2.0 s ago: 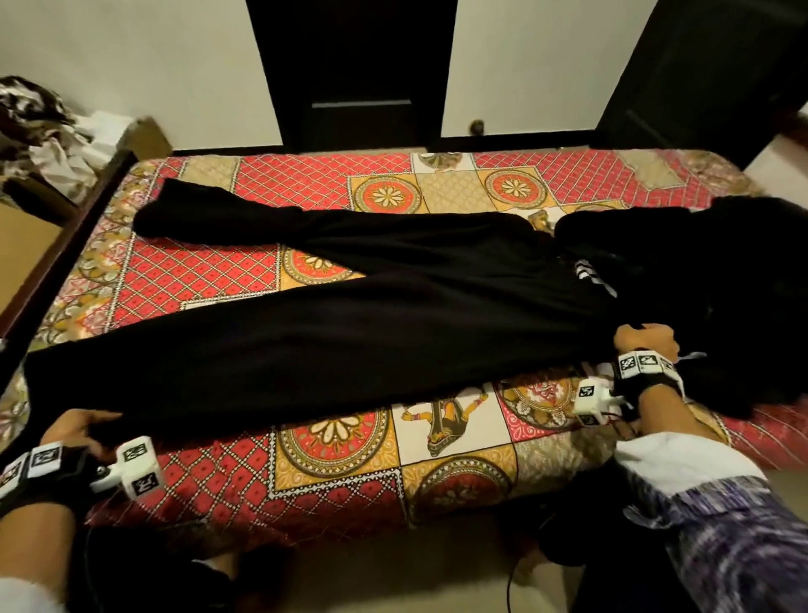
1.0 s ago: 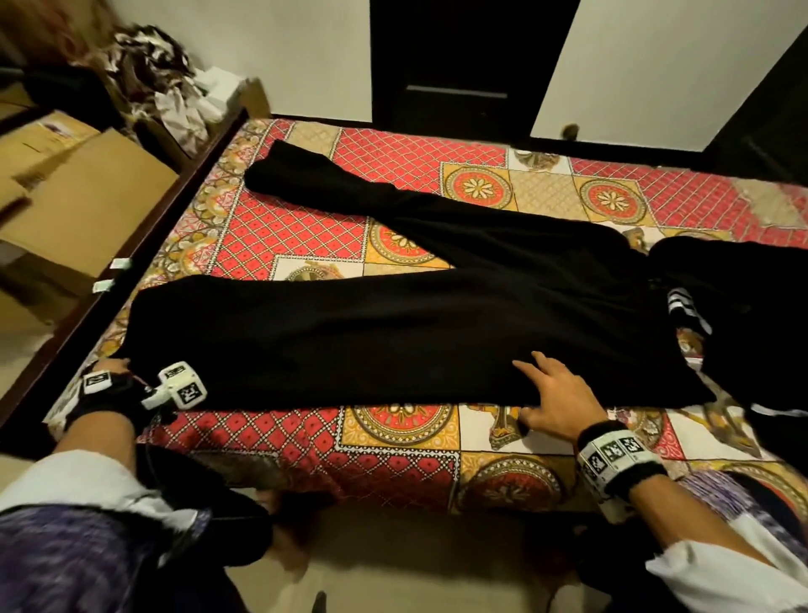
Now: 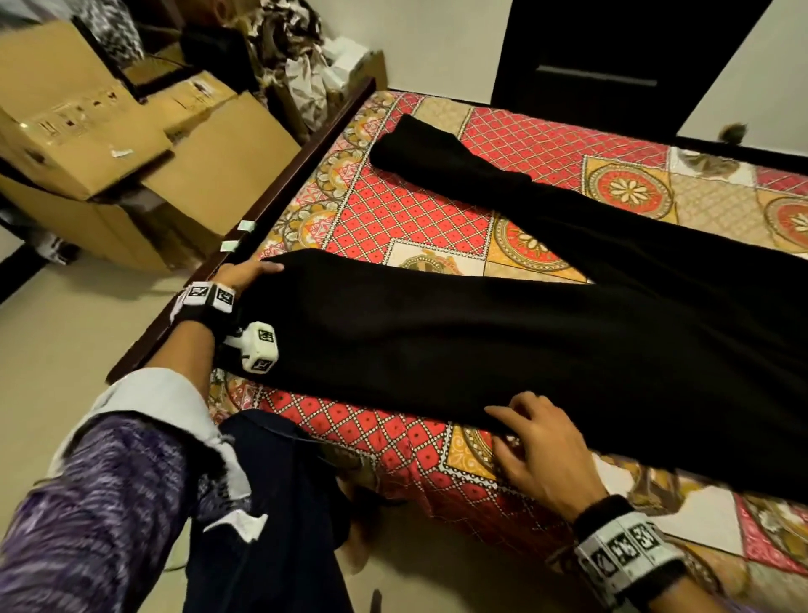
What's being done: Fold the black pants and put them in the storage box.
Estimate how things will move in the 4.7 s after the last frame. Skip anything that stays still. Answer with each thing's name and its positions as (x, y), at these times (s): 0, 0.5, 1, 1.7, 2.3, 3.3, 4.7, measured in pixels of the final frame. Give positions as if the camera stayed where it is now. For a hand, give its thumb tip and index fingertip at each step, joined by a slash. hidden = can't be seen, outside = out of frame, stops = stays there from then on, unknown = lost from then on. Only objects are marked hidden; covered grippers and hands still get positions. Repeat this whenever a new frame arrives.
black pants: (555, 331) (550, 329) (548, 334) (551, 332) (546, 331) (552, 321) (563, 316)
left hand: (278, 275)/(254, 282) (276, 226)/(267, 213) (289, 254)/(284, 228) (284, 287)/(268, 286) (252, 319)/(249, 309) (363, 270)/(357, 249) (492, 295)/(497, 267)
right hand: (496, 445)/(490, 413) (481, 430)/(473, 404) (479, 426)/(473, 403) (466, 416)/(463, 407) (464, 416)/(460, 405) (581, 405)/(577, 384) (611, 452)/(601, 423)

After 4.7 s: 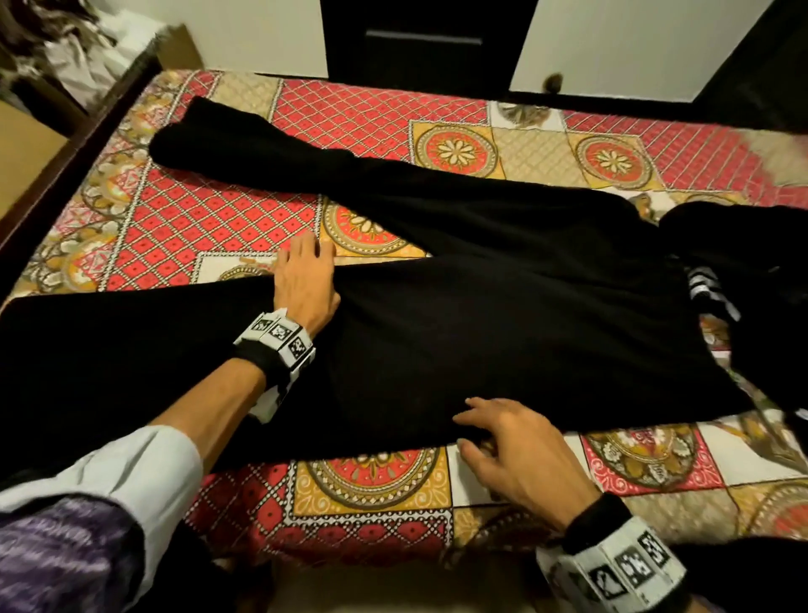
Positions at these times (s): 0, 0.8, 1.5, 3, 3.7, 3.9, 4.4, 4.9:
black pants: (398, 303) (434, 283) (399, 295) (420, 313) (407, 318) (405, 331) (384, 339) (385, 342)
left hand: (328, 295)/(325, 262) (440, 387)/(433, 325) (439, 401)/(427, 349) (446, 372)/(448, 352) (410, 384)/(413, 365) (392, 364)/(382, 340) (371, 292)/(319, 269) (302, 241)/(311, 226)
right hand: (460, 442)/(453, 410) (605, 309)/(604, 289) (514, 193)/(517, 181) (688, 280)/(704, 284) (734, 383)/(730, 383) (705, 381)/(754, 386) (482, 416)/(476, 376) (498, 409)/(490, 401)

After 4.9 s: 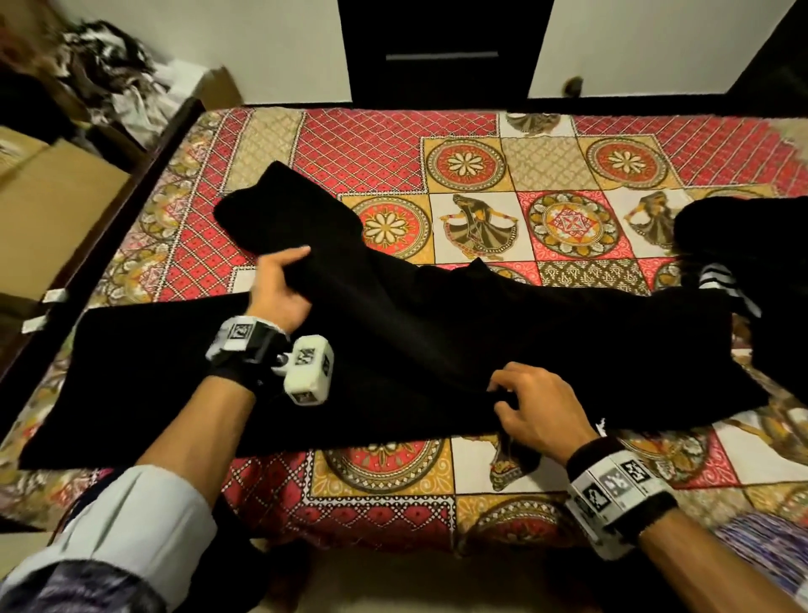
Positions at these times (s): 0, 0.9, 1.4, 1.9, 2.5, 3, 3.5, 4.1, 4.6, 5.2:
black pants: (391, 341) (378, 357) (375, 359) (373, 362) (369, 357) (369, 351) (365, 358) (352, 357) (362, 365) (365, 361)
left hand: (317, 253)/(323, 240) (36, 360)/(35, 356) (71, 377)/(48, 385) (75, 426)/(45, 431) (86, 382)/(49, 391) (83, 389)/(56, 400) (39, 437)/(35, 449) (121, 364)/(98, 350) (58, 417)/(28, 418) (44, 443)/(5, 439)
right hand: (500, 404)/(493, 396) (510, 417)/(505, 404) (395, 447)/(390, 422) (405, 420)/(395, 410) (341, 453)/(343, 428) (324, 386)/(327, 382) (299, 306)/(297, 302) (244, 368)/(254, 346) (258, 419)/(260, 395) (251, 420)/(254, 412)

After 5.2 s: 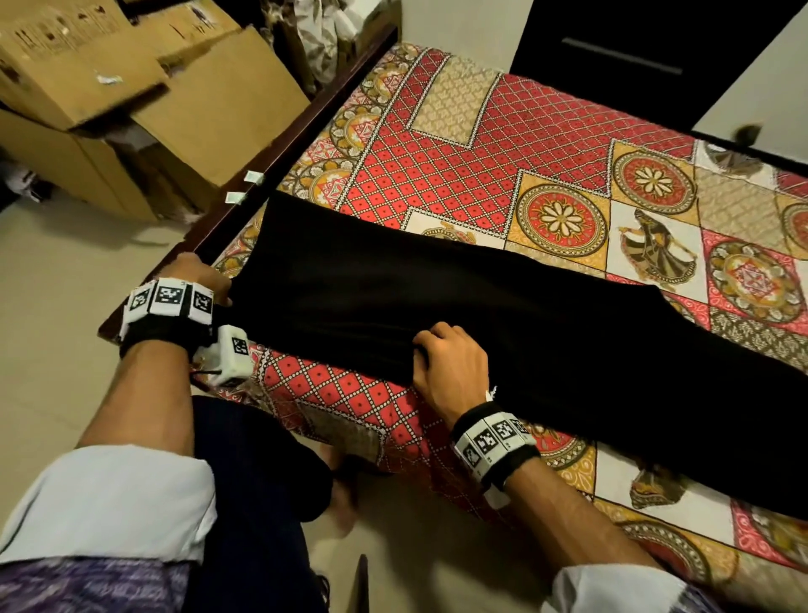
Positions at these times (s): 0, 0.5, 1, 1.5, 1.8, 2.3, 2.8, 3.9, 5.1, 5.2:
black pants: (537, 341) (530, 342) (526, 349) (515, 347) (513, 347) (515, 349) (522, 348) (503, 345) (528, 329) (526, 327)
left hand: (228, 307)/(197, 291) (231, 294)/(206, 283) (467, 288)/(482, 252) (484, 244)/(487, 238) (485, 264)/(487, 247) (389, 245)/(375, 234) (294, 258)/(246, 228) (362, 276)/(332, 244) (613, 410)/(607, 363) (618, 414)/(619, 366)
right hand: (418, 355)/(418, 349) (415, 385)/(414, 381) (499, 420)/(492, 396) (488, 453)/(477, 397) (493, 448)/(486, 389) (491, 446)/(484, 398) (410, 423)/(426, 360) (518, 419)/(535, 369) outside outside

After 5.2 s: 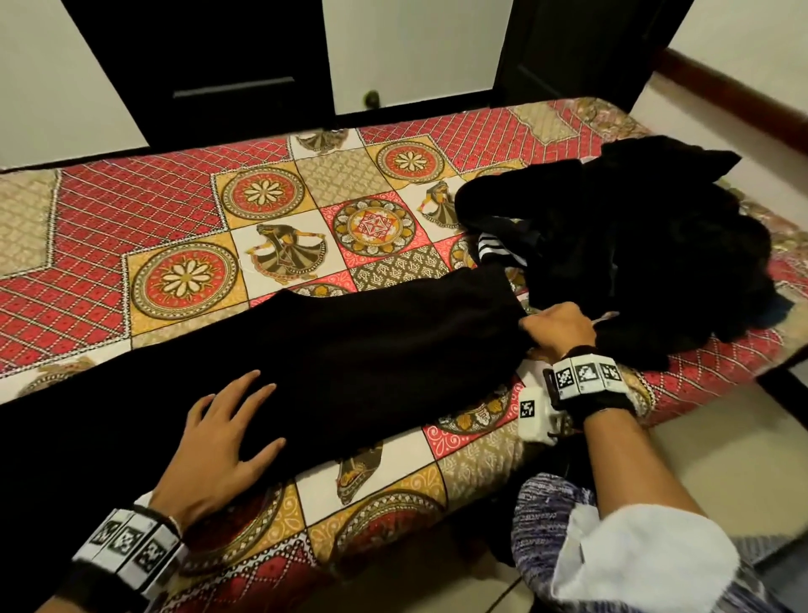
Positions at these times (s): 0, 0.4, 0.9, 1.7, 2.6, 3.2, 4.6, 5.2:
black pants: (196, 407) (200, 407) (197, 407) (203, 408) (210, 419) (232, 408) (356, 352) (369, 351)
left hand: (280, 440)/(274, 388) (293, 445)/(289, 396) (277, 437)/(268, 393) (277, 437)/(265, 390) (112, 439)/(71, 427) outside (276, 444)/(266, 405) (301, 460)/(291, 410)
right hand: (524, 326)/(532, 331) (473, 281)/(498, 284) (481, 267)/(494, 271) (479, 294)/(496, 257) (361, 307)/(376, 271) (271, 496)/(244, 447) (472, 300)/(476, 286) (492, 293)/(510, 274)

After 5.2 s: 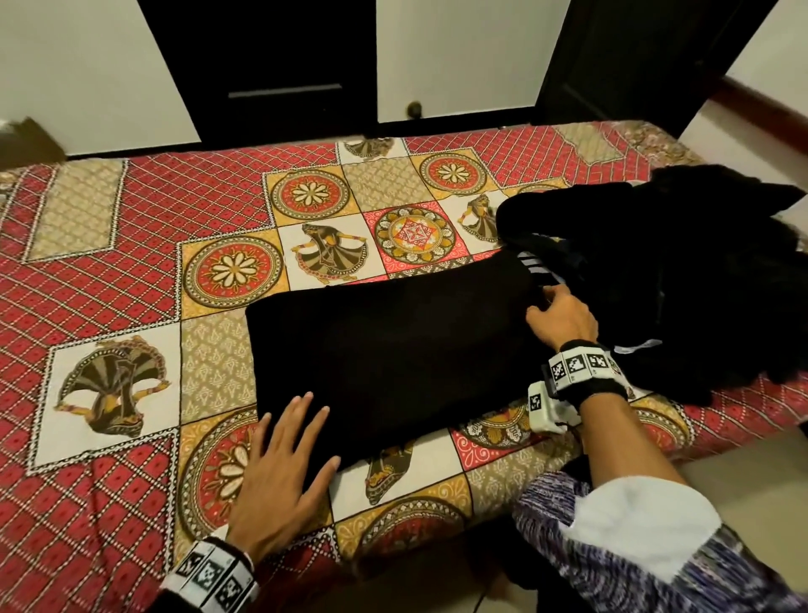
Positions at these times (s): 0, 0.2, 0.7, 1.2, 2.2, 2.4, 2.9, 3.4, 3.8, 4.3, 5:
black pants: (398, 356) (397, 355) (394, 360) (387, 363) outside hidden outside outside outside outside outside
left hand: (334, 457)/(327, 407) (333, 457)/(325, 409) (295, 400)/(247, 381) (270, 377)/(281, 373) (458, 468)/(499, 439) outside outside outside outside outside/(680, 606) outside
right hand: (530, 310)/(549, 292) (523, 316)/(551, 309) (517, 319)/(528, 321) (520, 324)/(524, 321) unknown

